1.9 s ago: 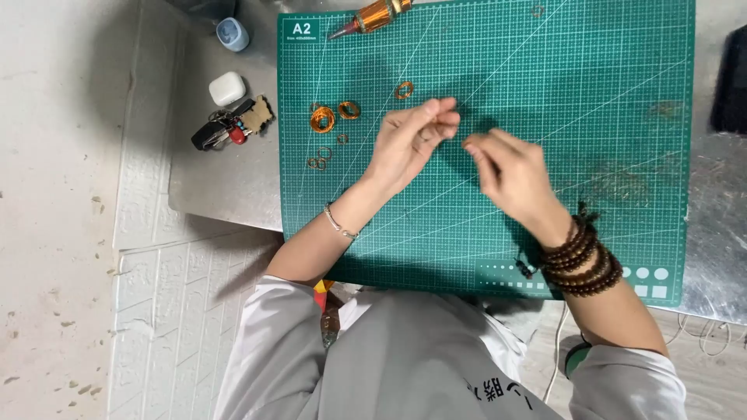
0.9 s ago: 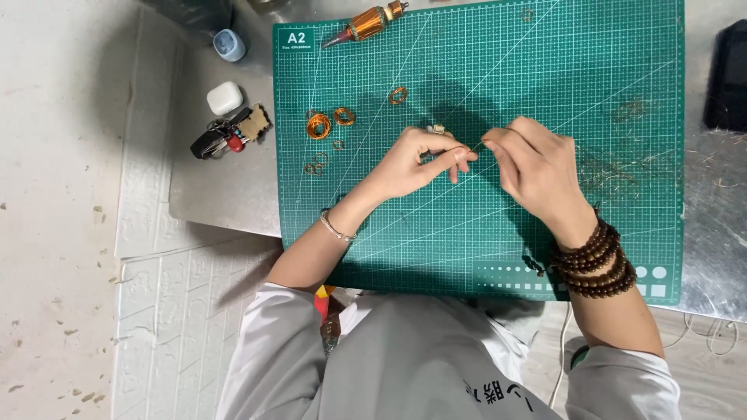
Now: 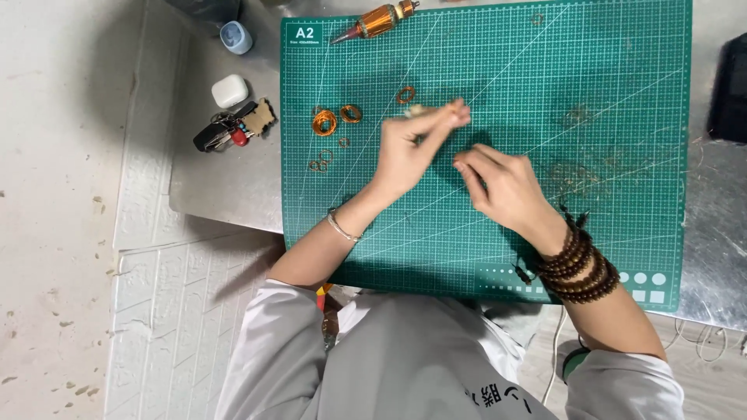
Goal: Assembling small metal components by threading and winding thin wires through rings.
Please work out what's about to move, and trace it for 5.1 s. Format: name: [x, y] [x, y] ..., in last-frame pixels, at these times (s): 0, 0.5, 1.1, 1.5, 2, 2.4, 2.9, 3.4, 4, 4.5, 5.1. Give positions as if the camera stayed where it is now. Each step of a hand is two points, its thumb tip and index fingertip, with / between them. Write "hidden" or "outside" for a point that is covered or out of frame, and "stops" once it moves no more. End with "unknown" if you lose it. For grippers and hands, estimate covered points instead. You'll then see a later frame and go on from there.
thin copper wire coil: [455, 117] [481, 150] [479, 149] [438, 106] [472, 124] [482, 153] [474, 143] [481, 149] [478, 151] [478, 158] [433, 114]
left hand: [453, 121]/[464, 105] [471, 157]/[490, 158] [472, 155]/[487, 156] [436, 112]/[447, 87] [463, 135]/[480, 117] [472, 160]/[489, 157] [466, 147]/[483, 147] [473, 161]/[495, 146] [471, 163]/[493, 147] [473, 166]/[489, 160] [439, 115]/[446, 95]
right hand: [463, 159]/[453, 167] [506, 136]/[499, 144] [513, 124]/[508, 133] [468, 155]/[458, 161] [478, 155]/[470, 160] [505, 136]/[501, 141] [509, 128]/[501, 140] [500, 131]/[490, 137] [502, 131]/[492, 137] [498, 138]/[486, 142] [463, 154]/[451, 161]

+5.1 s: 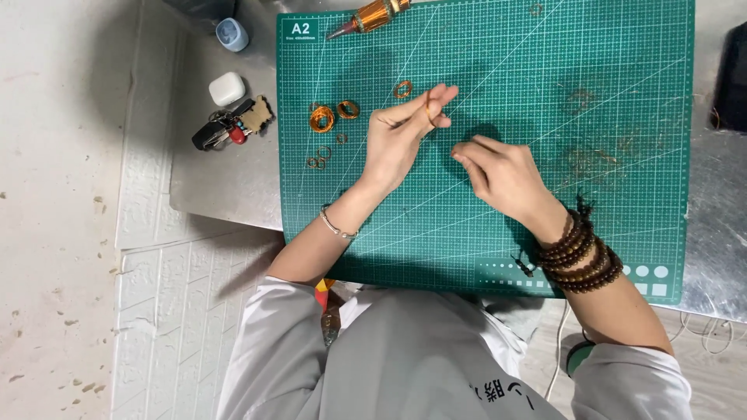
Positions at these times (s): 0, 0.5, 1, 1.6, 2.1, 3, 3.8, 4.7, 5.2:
thin copper wire coil: [430, 108] [450, 109] [470, 141] [465, 160] [427, 109] [461, 128] [433, 118] [475, 156] [425, 105]
left hand: [436, 110]/[442, 89] [451, 116]/[460, 102] [464, 143]/[476, 140] [463, 172]/[476, 160] [434, 107]/[439, 85] [457, 131]/[472, 123] [435, 120]/[442, 100] [469, 162]/[486, 154] [432, 104]/[434, 82]
right hand: [461, 149]/[449, 156] [462, 162]/[449, 165] [495, 143]/[484, 150] [520, 125]/[515, 128] [459, 152]/[446, 155] [477, 152]/[470, 149] [454, 163]/[441, 154] [501, 122]/[494, 132] [463, 144]/[460, 157]

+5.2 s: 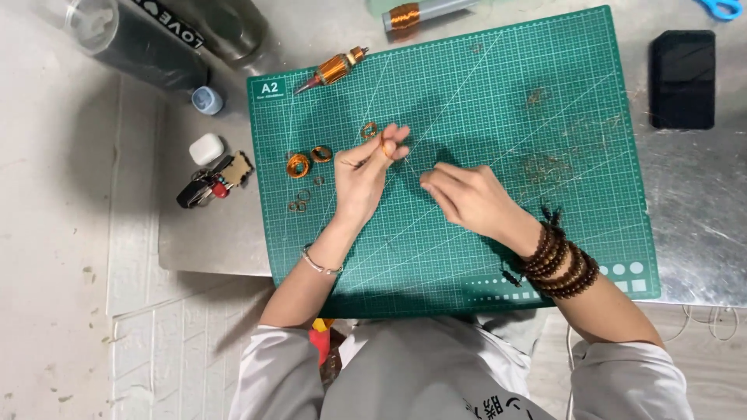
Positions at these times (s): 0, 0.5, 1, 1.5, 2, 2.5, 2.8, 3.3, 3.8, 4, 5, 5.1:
thin copper wire coil: [386, 148] [434, 174] [422, 187] [392, 148] [423, 151] [433, 190] [419, 181] [400, 144] [394, 141] [384, 144] [430, 199] [430, 198]
left hand: [393, 146]/[391, 127] [428, 178]/[439, 179] [428, 194]/[437, 183] [399, 152]/[402, 133] [420, 158]/[432, 151] [435, 194]/[446, 190] [423, 190]/[431, 180] [401, 150]/[408, 137] [399, 141]/[405, 129] [389, 141]/[397, 128] [432, 206]/[444, 196] [433, 205]/[445, 195]
right hand: [426, 178]/[426, 190] [450, 167]/[451, 172] [451, 155]/[453, 159] [435, 172]/[438, 176] [432, 187]/[437, 193] [460, 160]/[466, 166] [453, 163]/[457, 168] [426, 186]/[440, 194] [423, 194]/[435, 201] [424, 191]/[438, 197] [477, 144]/[485, 152] [471, 150]/[481, 155]

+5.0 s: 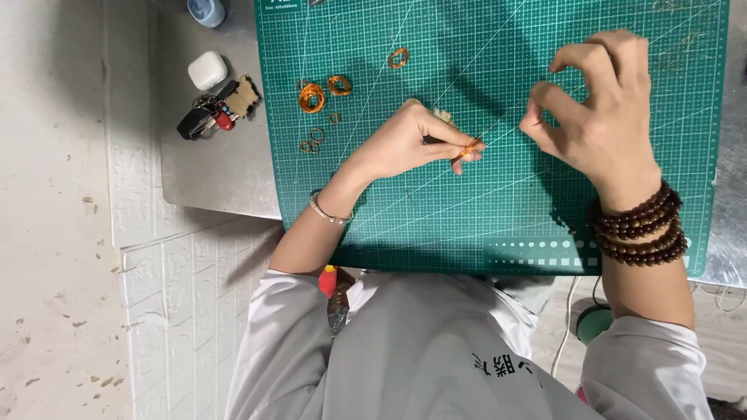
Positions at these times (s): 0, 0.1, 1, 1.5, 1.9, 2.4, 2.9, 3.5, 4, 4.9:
thin copper wire coil: [467, 149] [467, 149] [458, 99] [474, 100] [469, 107] [464, 110] [472, 125] [471, 135] [464, 132] [455, 103]
left hand: [468, 158]/[484, 148] [470, 157]/[486, 146] [443, 94]/[462, 103] [472, 121]/[481, 93] [474, 125]/[476, 103] [472, 130]/[478, 106] [475, 147]/[482, 129] [478, 154]/[483, 145] [467, 153]/[476, 138] [449, 105]/[473, 85]
right hand: [535, 84]/[544, 95] [527, 92]/[537, 98] [479, 125]/[480, 128] [486, 126]/[475, 123] [499, 118]/[496, 120] [496, 121]/[493, 113] [481, 146]/[480, 138] [472, 154]/[479, 149] [488, 130]/[501, 132] [467, 139]/[478, 150]

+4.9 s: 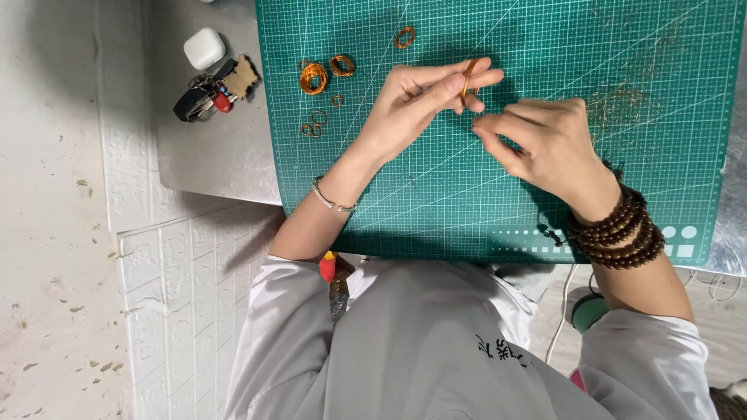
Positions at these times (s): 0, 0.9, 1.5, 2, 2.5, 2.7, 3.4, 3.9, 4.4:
thin copper wire coil: [467, 84] [482, 95] [483, 119] [471, 110] [474, 77] [479, 96] [468, 107] [479, 84] [487, 129]
left hand: [461, 85]/[487, 65] [476, 98]/[491, 93] [482, 124]/[494, 116] [476, 119]/[488, 104] [470, 85]/[481, 77] [473, 102]/[483, 99] [477, 115]/[493, 101] [472, 90]/[487, 81] [486, 135]/[498, 128]
right hand: [477, 123]/[489, 135] [487, 121]/[481, 125] [522, 82]/[507, 97] [499, 96]/[485, 104] [478, 114]/[466, 119] [500, 105]/[490, 110] [508, 86]/[495, 98] [484, 117]/[473, 118] [511, 89]/[499, 98]

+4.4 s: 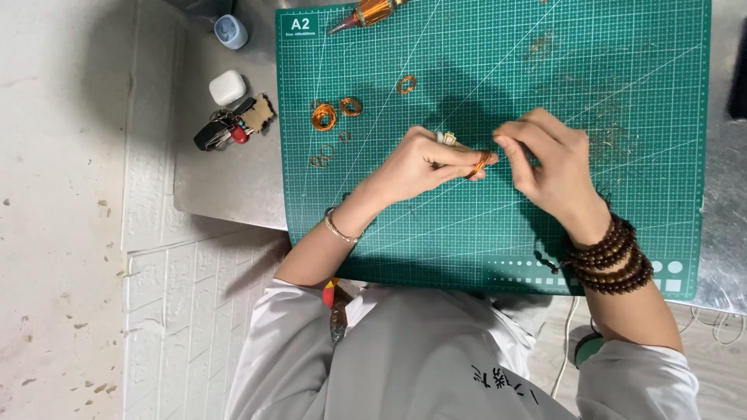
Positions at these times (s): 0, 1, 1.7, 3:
thin copper wire coil: [480, 165] [467, 143] [456, 125] [453, 118]
left hand: [478, 170]/[489, 164] [463, 149]/[469, 150] [460, 130]/[471, 118] [456, 116]/[470, 105]
right hand: [500, 131]/[490, 138] [491, 146]/[486, 152] [469, 151]/[458, 155] [460, 163]/[472, 178]

